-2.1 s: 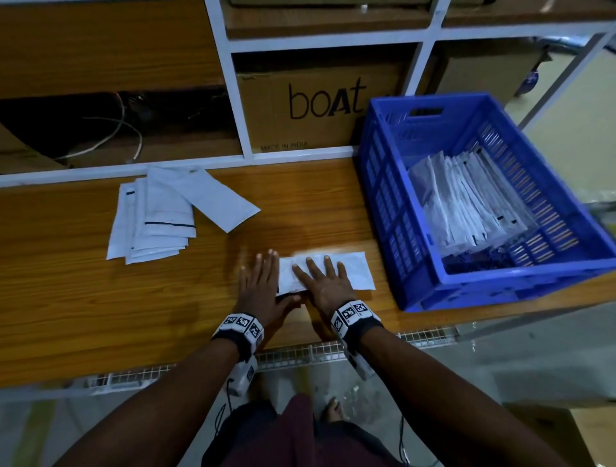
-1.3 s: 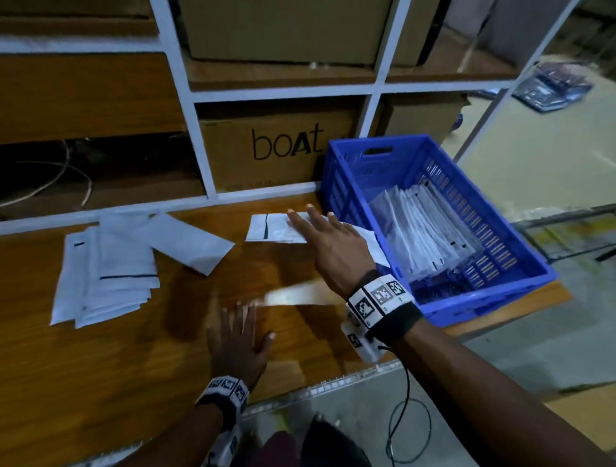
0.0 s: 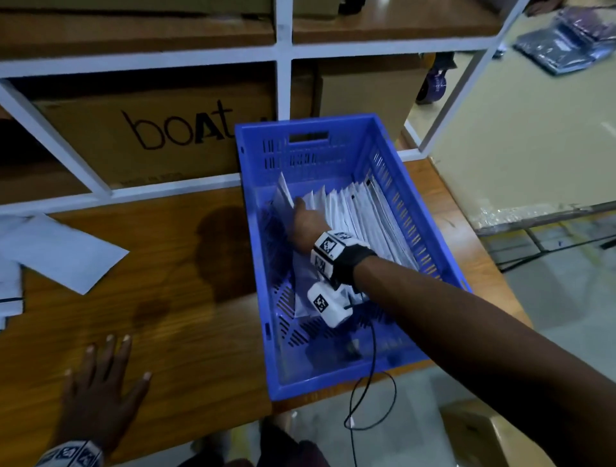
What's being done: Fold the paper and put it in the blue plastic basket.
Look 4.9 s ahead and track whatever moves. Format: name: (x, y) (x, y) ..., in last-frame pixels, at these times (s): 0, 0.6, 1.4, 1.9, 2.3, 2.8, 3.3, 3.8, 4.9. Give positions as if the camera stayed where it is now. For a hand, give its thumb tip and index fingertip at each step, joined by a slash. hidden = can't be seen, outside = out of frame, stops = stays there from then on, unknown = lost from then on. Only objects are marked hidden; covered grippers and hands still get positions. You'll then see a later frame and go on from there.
white paper envelope with black stripe: (294, 236) (301, 258) (305, 256) (307, 254) (307, 256) (305, 259) (300, 254) stops
left hand: (146, 372)/(125, 337) (146, 374)/(127, 339) (147, 373)/(126, 338) (147, 374)/(125, 339) (147, 374)/(125, 338) (146, 375)/(125, 339) (146, 375)/(125, 339) (140, 372)/(125, 337) (45, 275)/(49, 238)
right hand: (290, 228)/(302, 204) (279, 267)/(272, 243) (284, 285)/(279, 251) (287, 283)/(281, 250) (290, 298)/(288, 257) (275, 289)/(273, 251) (275, 234)/(280, 177) (96, 314)/(111, 240) (52, 281)/(63, 251)

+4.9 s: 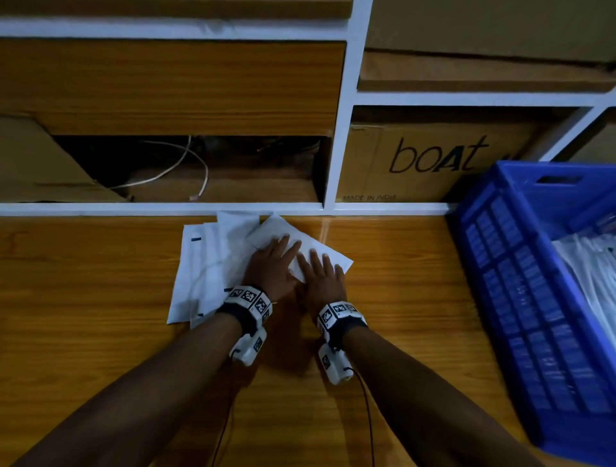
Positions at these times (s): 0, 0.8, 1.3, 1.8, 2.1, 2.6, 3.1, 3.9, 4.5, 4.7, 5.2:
white paper envelope with black stripe: (300, 249) (384, 329) (396, 379) (394, 378) (393, 376) (393, 376) (393, 375) (395, 379) (391, 376) (393, 377) (397, 376)
left hand: (291, 273)/(297, 240) (350, 344)/(371, 303) (388, 406)/(383, 353) (381, 386)/(379, 348) (379, 385)/(378, 348) (380, 386)/(379, 347) (380, 383)/(377, 345) (393, 395)/(378, 350) (389, 409)/(376, 352) (381, 399)/(375, 353) (402, 381)/(385, 343)
right hand: (295, 279)/(301, 252) (390, 356)/(379, 318) (398, 402)/(396, 363) (397, 395)/(398, 360) (395, 393)/(398, 357) (396, 388)/(398, 352) (398, 387)/(401, 352) (393, 388)/(394, 353) (394, 393)/(400, 356) (395, 411)/(401, 360) (409, 397)/(394, 355)

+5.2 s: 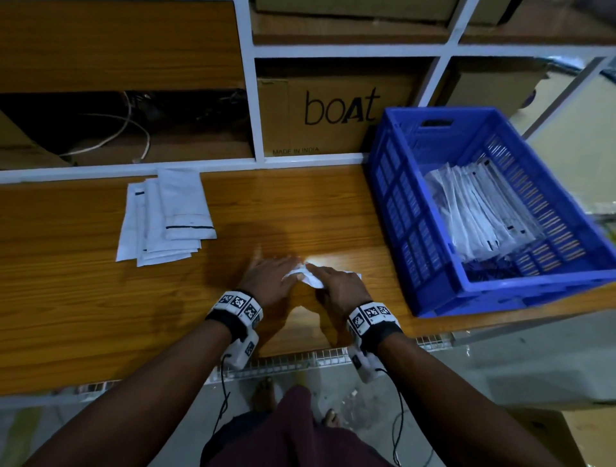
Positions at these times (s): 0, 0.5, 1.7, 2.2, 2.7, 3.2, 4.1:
left hand: (306, 272)/(301, 255) (299, 270)/(300, 233) (309, 281)/(308, 256) (311, 275)/(308, 253) (308, 279)/(304, 254) (307, 279)/(300, 250) (311, 291)/(302, 252)
right hand: (319, 291)/(308, 263) (330, 274)/(330, 259) (312, 281)/(315, 261) (320, 281)/(326, 258) (308, 280)/(309, 258) (307, 279)/(308, 262) (317, 278)/(320, 244)

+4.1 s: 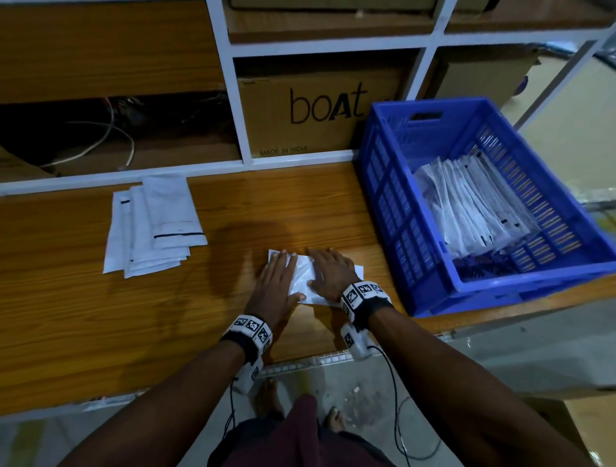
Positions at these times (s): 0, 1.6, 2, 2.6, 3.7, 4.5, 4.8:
white paper envelope with black stripe: (313, 278) (488, 134) (474, 133) (426, 209) (420, 214) (422, 214) (427, 212)
right hand: (309, 281)/(311, 246) (479, 137)/(456, 91) (488, 148)/(475, 113) (414, 182)/(430, 156) (412, 239)/(398, 221) (416, 249)/(399, 221) (416, 244)/(400, 219)

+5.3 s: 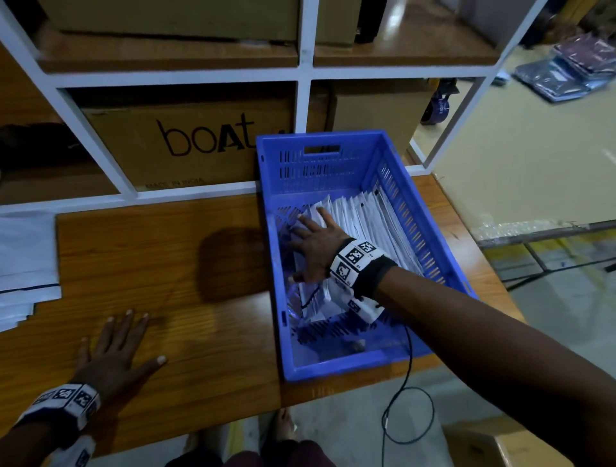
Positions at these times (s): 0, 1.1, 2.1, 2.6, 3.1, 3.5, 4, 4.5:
white paper envelope with black stripe: (27, 258) (27, 258) (35, 257) (94, 292) (150, 349) (157, 352) stops
left hand: (162, 355)/(142, 314) (90, 338)/(90, 307) outside/(3, 237) (49, 314)/(79, 272) (112, 380)/(136, 334) (128, 359)/(135, 324) (134, 361)/(139, 328) (136, 363)/(138, 327)
right hand: (288, 278)/(284, 239) (82, 346)/(96, 304) (4, 284)/outside (80, 314)/(72, 279) (122, 385)/(141, 345) (132, 365)/(143, 333) (134, 362)/(147, 332) (132, 362)/(150, 331)

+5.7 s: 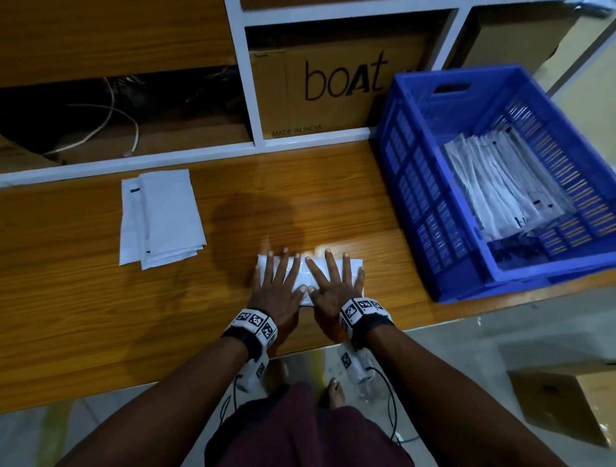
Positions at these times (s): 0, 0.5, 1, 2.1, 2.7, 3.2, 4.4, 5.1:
white paper envelope with black stripe: (310, 281) (310, 280) (311, 279) (333, 276) stops
left hand: (304, 285)/(296, 255) (304, 285)/(296, 256) (295, 279)/(295, 248) (326, 283)/(320, 258) (322, 277)/(312, 252) (325, 283)/(312, 255) (322, 282)/(317, 257) (331, 291)/(313, 253)
right hand: (307, 285)/(308, 260) (301, 287)/(304, 260) (323, 288)/(317, 245) (328, 283)/(329, 254) (329, 279)/(326, 256) (340, 281)/(337, 259) (332, 276)/(330, 252) (335, 284)/(333, 253)

